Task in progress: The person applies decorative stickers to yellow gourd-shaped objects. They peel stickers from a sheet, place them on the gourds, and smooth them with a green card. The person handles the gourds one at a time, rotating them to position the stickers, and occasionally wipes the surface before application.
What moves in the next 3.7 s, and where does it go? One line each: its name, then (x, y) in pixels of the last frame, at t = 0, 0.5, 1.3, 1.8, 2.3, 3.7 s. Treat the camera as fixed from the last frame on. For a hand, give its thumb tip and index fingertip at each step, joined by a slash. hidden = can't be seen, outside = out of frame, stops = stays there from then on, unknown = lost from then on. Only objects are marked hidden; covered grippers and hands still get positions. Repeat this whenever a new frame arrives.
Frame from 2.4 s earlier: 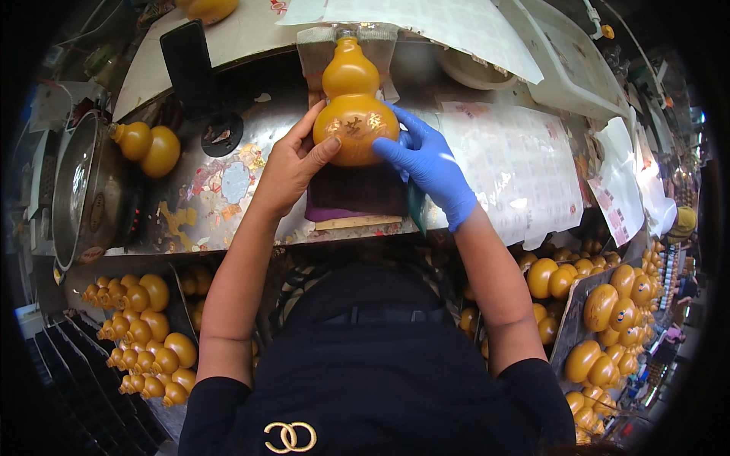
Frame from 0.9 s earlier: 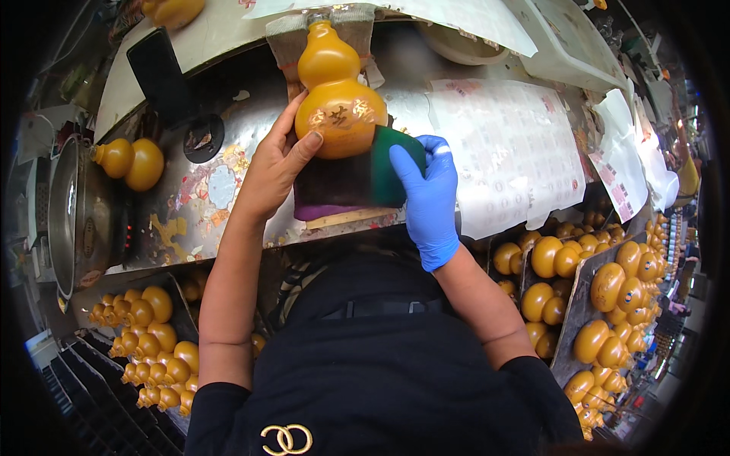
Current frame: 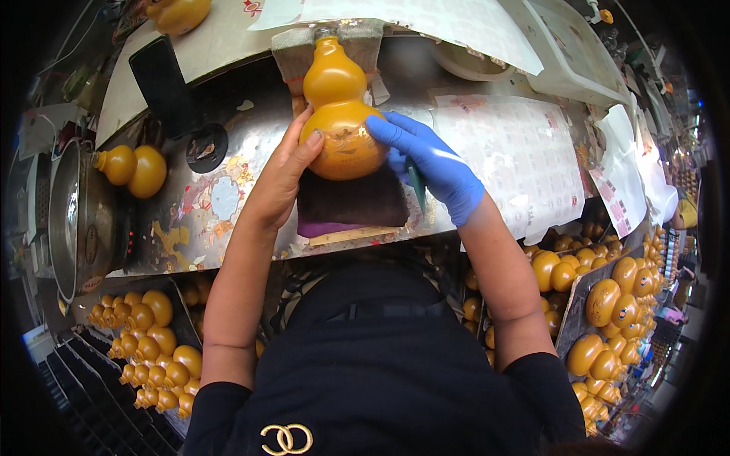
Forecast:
green squeegee card: (417, 186) (420, 193) (417, 189) (416, 184) (408, 206) (333, 169)
left hand: (318, 131)/(318, 109) (352, 139)/(315, 98) (314, 118)/(318, 104) (307, 125)/(323, 112) (312, 142)/(310, 108) (319, 127)/(324, 103)
right hand: (371, 121)/(361, 124) (365, 131)/(362, 126) (365, 119)/(365, 135) (374, 114)/(365, 140) (374, 139)/(371, 118) (335, 211)/(319, 197)

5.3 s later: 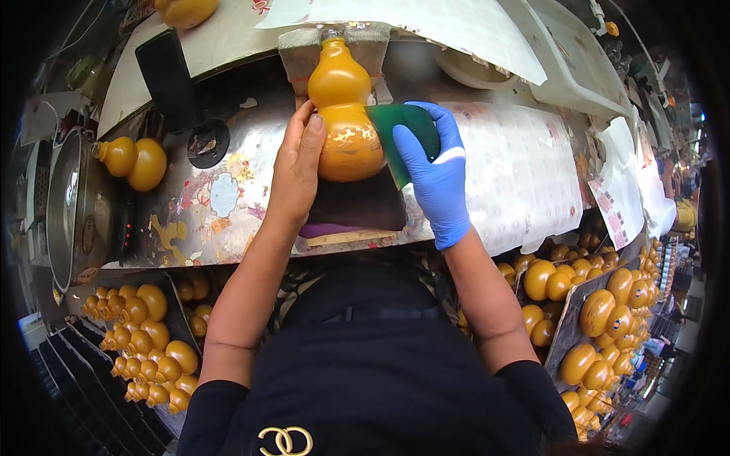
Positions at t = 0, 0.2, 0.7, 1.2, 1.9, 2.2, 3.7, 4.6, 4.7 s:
yellow gourd-shaped bottle: (343, 119) (342, 117) (347, 138) (343, 120) (341, 117) (343, 116) (351, 120) (340, 119) (340, 119)
green squeegee card: (399, 131) (388, 119) (350, 98) (387, 133) (392, 143) (407, 146) (353, 82) (546, 228) (544, 229)
left hand: (315, 114)/(321, 102) (304, 111)/(325, 102) (302, 110)/(316, 96) (323, 110)/(315, 84) (300, 116)/(309, 90) (297, 114)/(312, 89) (300, 112)/(318, 95) (244, 146)/(255, 116) (240, 148)/(253, 119)
right hand: (396, 131)/(412, 108) (396, 118)/(394, 88) (350, 106)/(344, 73) (387, 132)/(404, 114) (387, 153)/(415, 125) (396, 156)/(425, 138) (352, 88)/(350, 57) (566, 214)/(558, 217) (566, 219)/(559, 219)

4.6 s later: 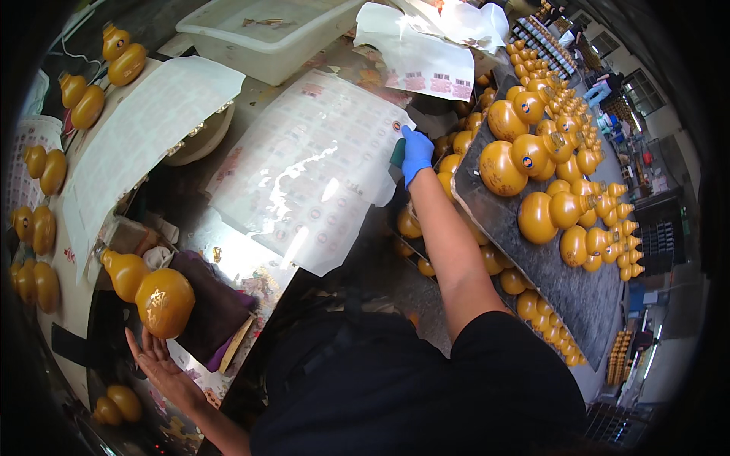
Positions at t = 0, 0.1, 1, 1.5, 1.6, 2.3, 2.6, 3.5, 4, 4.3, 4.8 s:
green squeegee card: (398, 153) (399, 155) (399, 164) (283, 202) (231, 243) (200, 263) (196, 263) stops
small round portrait sticker: (396, 125) (396, 125) (414, 132) (216, 154) (155, 228) (133, 272) stops
left hand: (138, 356)/(129, 329) (138, 359)/(130, 331) (141, 356)/(132, 330) (121, 320)/(112, 301) (123, 300)/(116, 280) (127, 281)/(125, 262) (127, 280)/(126, 262) (126, 278)/(126, 262) (124, 275)/(128, 260) (124, 280)/(129, 261) (118, 274)/(130, 257)
right hand: (401, 125)/(399, 134) (406, 127)/(403, 133) (414, 133)/(411, 138) (228, 156)/(226, 153) (160, 224)/(163, 223) (127, 271)/(144, 252) (127, 277)/(149, 262) (125, 273)/(148, 265) (127, 272)/(152, 259) (125, 274)/(148, 264) (126, 262)/(146, 264)

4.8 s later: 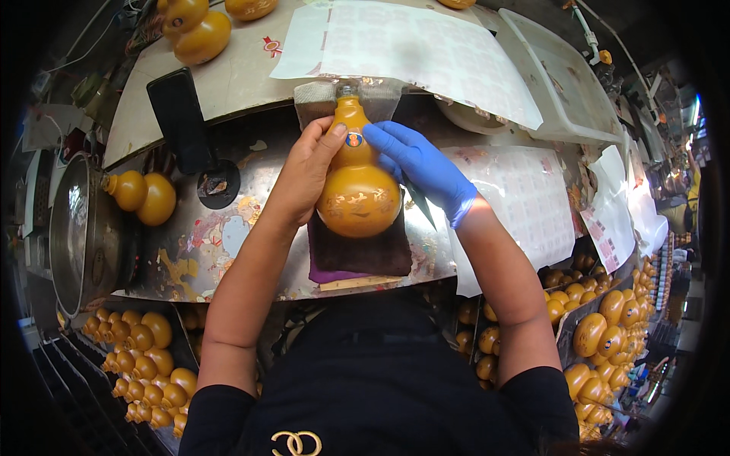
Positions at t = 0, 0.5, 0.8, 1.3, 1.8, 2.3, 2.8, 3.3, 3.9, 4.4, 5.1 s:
yellow gourd-shaped bottle: (357, 176) (356, 178) (357, 177) (356, 177) (356, 177) (358, 177) (359, 173) (356, 181) (359, 172) (358, 171) (343, 207)
green squeegee card: (420, 204) (418, 206) (417, 205) (418, 205) (423, 206) (382, 123) (357, 99) (357, 164) (382, 115) (368, 99) (414, 216)
small round portrait sticker: (354, 139) (353, 142) (353, 142) (353, 142) (351, 141) (353, 139) (353, 139) (353, 139) (353, 139) (353, 139) (495, 296)
left hand: (341, 125)/(351, 123) (344, 131)/(350, 124) (333, 120)/(351, 120) (335, 121)/(352, 121) (342, 141)/(350, 131) (363, 153)/(357, 126) (351, 128)/(356, 127) (335, 114)/(364, 122) (347, 104)/(363, 117) (344, 125)/(359, 123) (346, 162)/(359, 150)
right hand: (369, 129)/(363, 146) (363, 128)/(367, 150) (369, 124)/(367, 148) (367, 131)/(364, 149) (368, 132)/(362, 145) (389, 124)/(384, 96) (364, 99)/(354, 74) (383, 178)/(369, 175) (385, 108)/(381, 92) (375, 102)/(369, 82) (386, 139)/(391, 129)

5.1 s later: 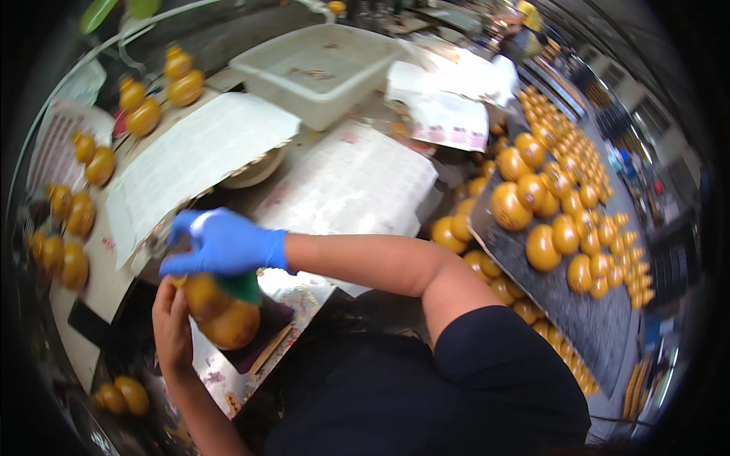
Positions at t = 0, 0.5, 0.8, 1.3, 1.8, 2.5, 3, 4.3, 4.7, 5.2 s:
yellow gourd-shaped bottle: (219, 311) (268, 283) (503, 288) (573, 278) stops
green squeegee card: (240, 286) (334, 297) (561, 283) (598, 288) (539, 283) (404, 263) (413, 171) (385, 49) (188, 205) (180, 203)
small round portrait sticker: (324, 291) (463, 291) (524, 285) (582, 275) (588, 285) (588, 285) (588, 285) hidden hidden hidden
translucent white cover sheet: (348, 194) (348, 194) (348, 194) (348, 194) (348, 194) (346, 194) (373, 159) (454, 61) stops
long white cover sheet: (192, 157) (192, 157) (192, 157) (192, 157) (192, 157) (192, 157) (192, 157) (192, 157) (192, 157) (174, 162)
left hand: (181, 288)/(188, 271) (173, 289)/(168, 250) (230, 245)/(238, 203) (307, 267)/(303, 233) (329, 324)/(329, 304) (363, 297)/(358, 288) (360, 324)/(365, 310) (290, 324)/(289, 299) (269, 327)/(263, 300) (236, 343)/(230, 316)
right hand: (175, 262)/(183, 248) (269, 256)/(289, 235) (542, 233)/(543, 233) (603, 252)/(606, 261) (436, 275)/(447, 256) (378, 227)/(379, 227) (386, 141)/(397, 124) (362, 20)/(357, 16) (146, 222)/(146, 218) (150, 231)/(152, 229)

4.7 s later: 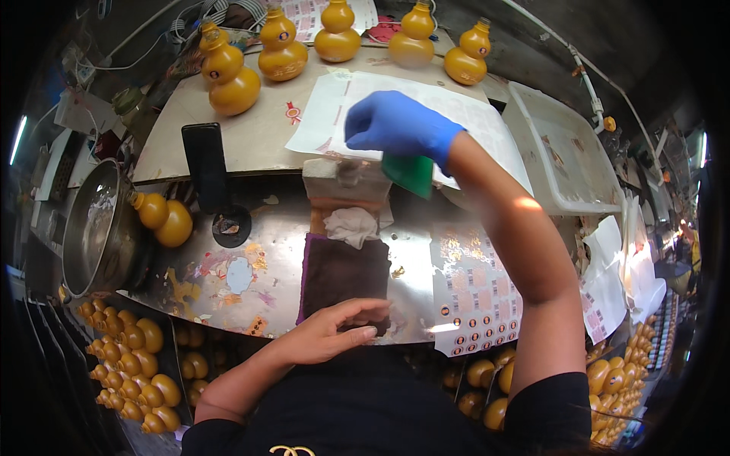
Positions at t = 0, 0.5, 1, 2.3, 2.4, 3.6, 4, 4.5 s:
green squeegee card: (408, 173) (396, 158) (397, 157) (488, 235) (489, 235) (498, 204) (504, 176) (498, 190)
long white cover sheet: (428, 120) (407, 112) (435, 127) (419, 118) (418, 118) (418, 129) (409, 121) (416, 114)
left hand: (373, 332)/(387, 304) (333, 314)/(346, 286) (323, 318)/(337, 287) (502, 159)/(496, 165) (502, 159)/(496, 165) (458, 101)/(455, 106) (481, 122)/(484, 126) (441, 71)/(440, 79)
right hand: (357, 143)/(358, 138) (346, 148)/(347, 147) (351, 127)/(360, 124) (504, 187)/(504, 189) (505, 188)/(504, 190) (510, 146)/(501, 149) (496, 131)/(491, 141) (498, 147)/(494, 155)

